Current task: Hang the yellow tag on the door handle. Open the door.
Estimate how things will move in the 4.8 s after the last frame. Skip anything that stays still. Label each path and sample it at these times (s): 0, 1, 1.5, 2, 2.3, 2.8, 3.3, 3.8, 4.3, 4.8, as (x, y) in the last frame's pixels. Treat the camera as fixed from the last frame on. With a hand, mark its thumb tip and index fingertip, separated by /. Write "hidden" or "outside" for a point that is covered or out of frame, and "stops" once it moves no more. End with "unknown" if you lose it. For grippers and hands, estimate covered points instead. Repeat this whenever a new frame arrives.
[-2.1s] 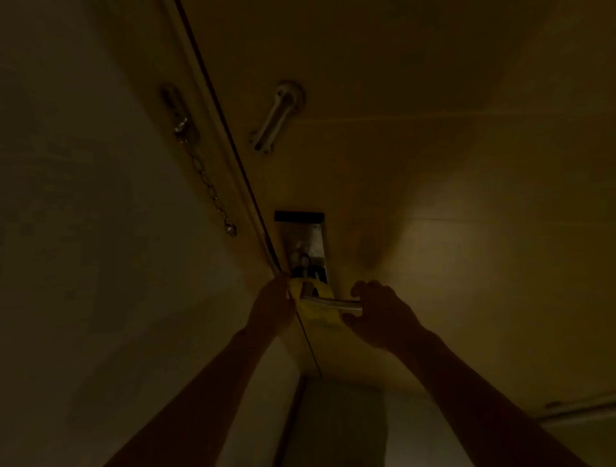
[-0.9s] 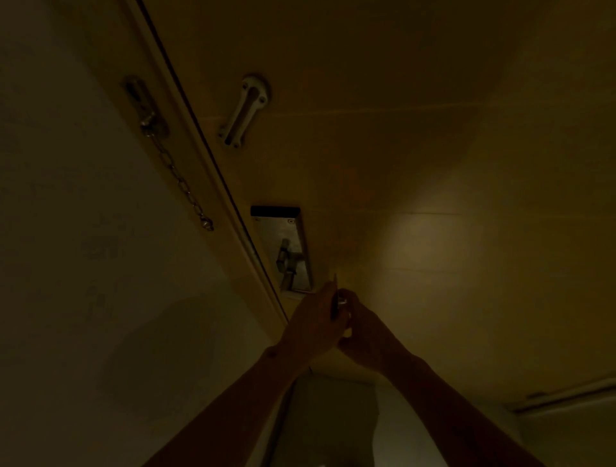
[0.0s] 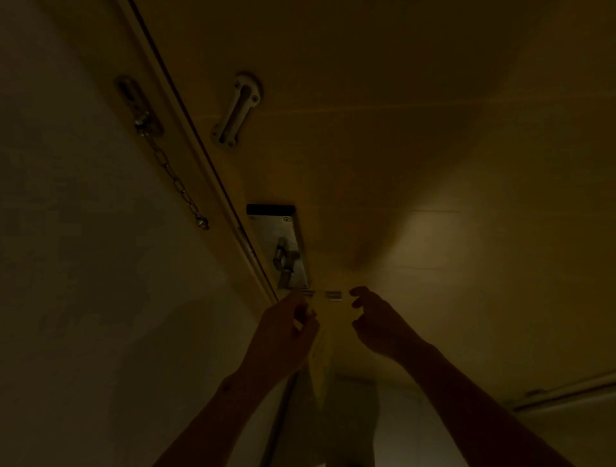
yellow door hanger tag: (320, 354) (234, 370) (181, 416) outside outside outside hidden hidden hidden hidden
wooden door with metal handles: (399, 197) (369, 197) (366, 223) (429, 332) (546, 461) hidden hidden hidden hidden hidden
left hand: (314, 312)/(312, 319) (219, 333)/(221, 335) (154, 387)/(154, 375) outside outside outside unknown
right hand: (356, 319)/(349, 289) (299, 301)/(296, 293) (299, 337)/(291, 326) outside outside unknown

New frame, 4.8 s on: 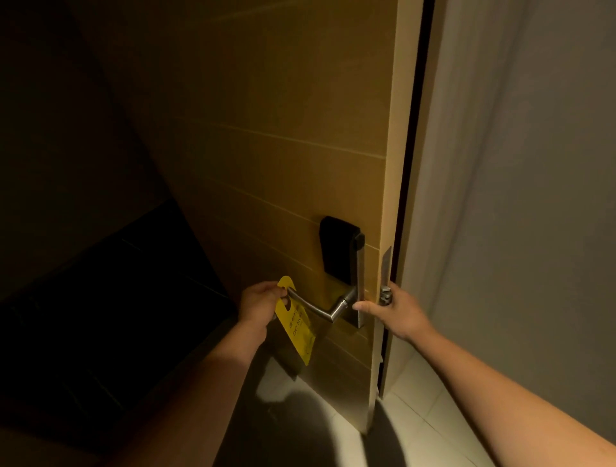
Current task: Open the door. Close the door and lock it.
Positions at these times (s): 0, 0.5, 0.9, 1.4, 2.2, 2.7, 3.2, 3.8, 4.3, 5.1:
yellow door hanger tag: (297, 324) (312, 326) (346, 343) (343, 350) (346, 346) (346, 346) (346, 346) (346, 346) hidden hidden
wooden door with metal handles: (284, 193) (283, 187) (286, 189) (286, 193) (277, 203) (276, 204) (257, 221) (230, 247) (130, 269) outside
left hand: (286, 293)/(287, 287) (291, 283)/(294, 278) (319, 301)/(318, 297) (337, 316)/(339, 308) (334, 318)/(326, 312) (332, 319)/(328, 317) (298, 353)/(294, 336) (235, 389)/(233, 371) (105, 435)/(132, 440) outside
right hand: (354, 304)/(368, 282) (353, 302)/(369, 279) (353, 300)/(366, 280) (353, 303)/(369, 282) (344, 317)/(366, 289) (342, 321)/(365, 293) (358, 345)/(345, 307) (314, 341)/(298, 333) (219, 392)/(207, 391) (31, 432)/(34, 432)

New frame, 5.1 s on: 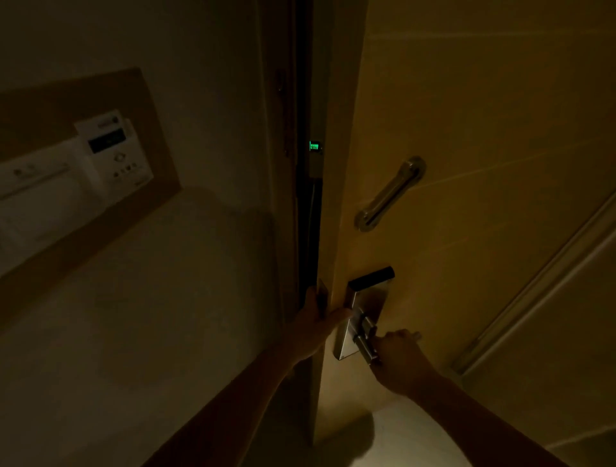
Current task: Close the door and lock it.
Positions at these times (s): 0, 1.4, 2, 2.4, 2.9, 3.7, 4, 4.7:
wooden door with metal handles: (452, 217) (375, 171) (370, 163) (372, 162) (371, 161) (373, 158) (373, 158) (379, 159)
left hand: (348, 310)/(334, 291) (293, 193)/(294, 194) (323, 165)/(312, 167) (338, 161)/(304, 154) (338, 161)/(306, 152) (337, 160)/(303, 149) stops
right hand: (375, 356)/(373, 355) (321, 247)/(329, 252) (319, 235)/(327, 239) (319, 228)/(327, 235) (320, 229)/(330, 231) (320, 222)/(328, 228) (319, 222)/(327, 229) (326, 217)/(329, 220)

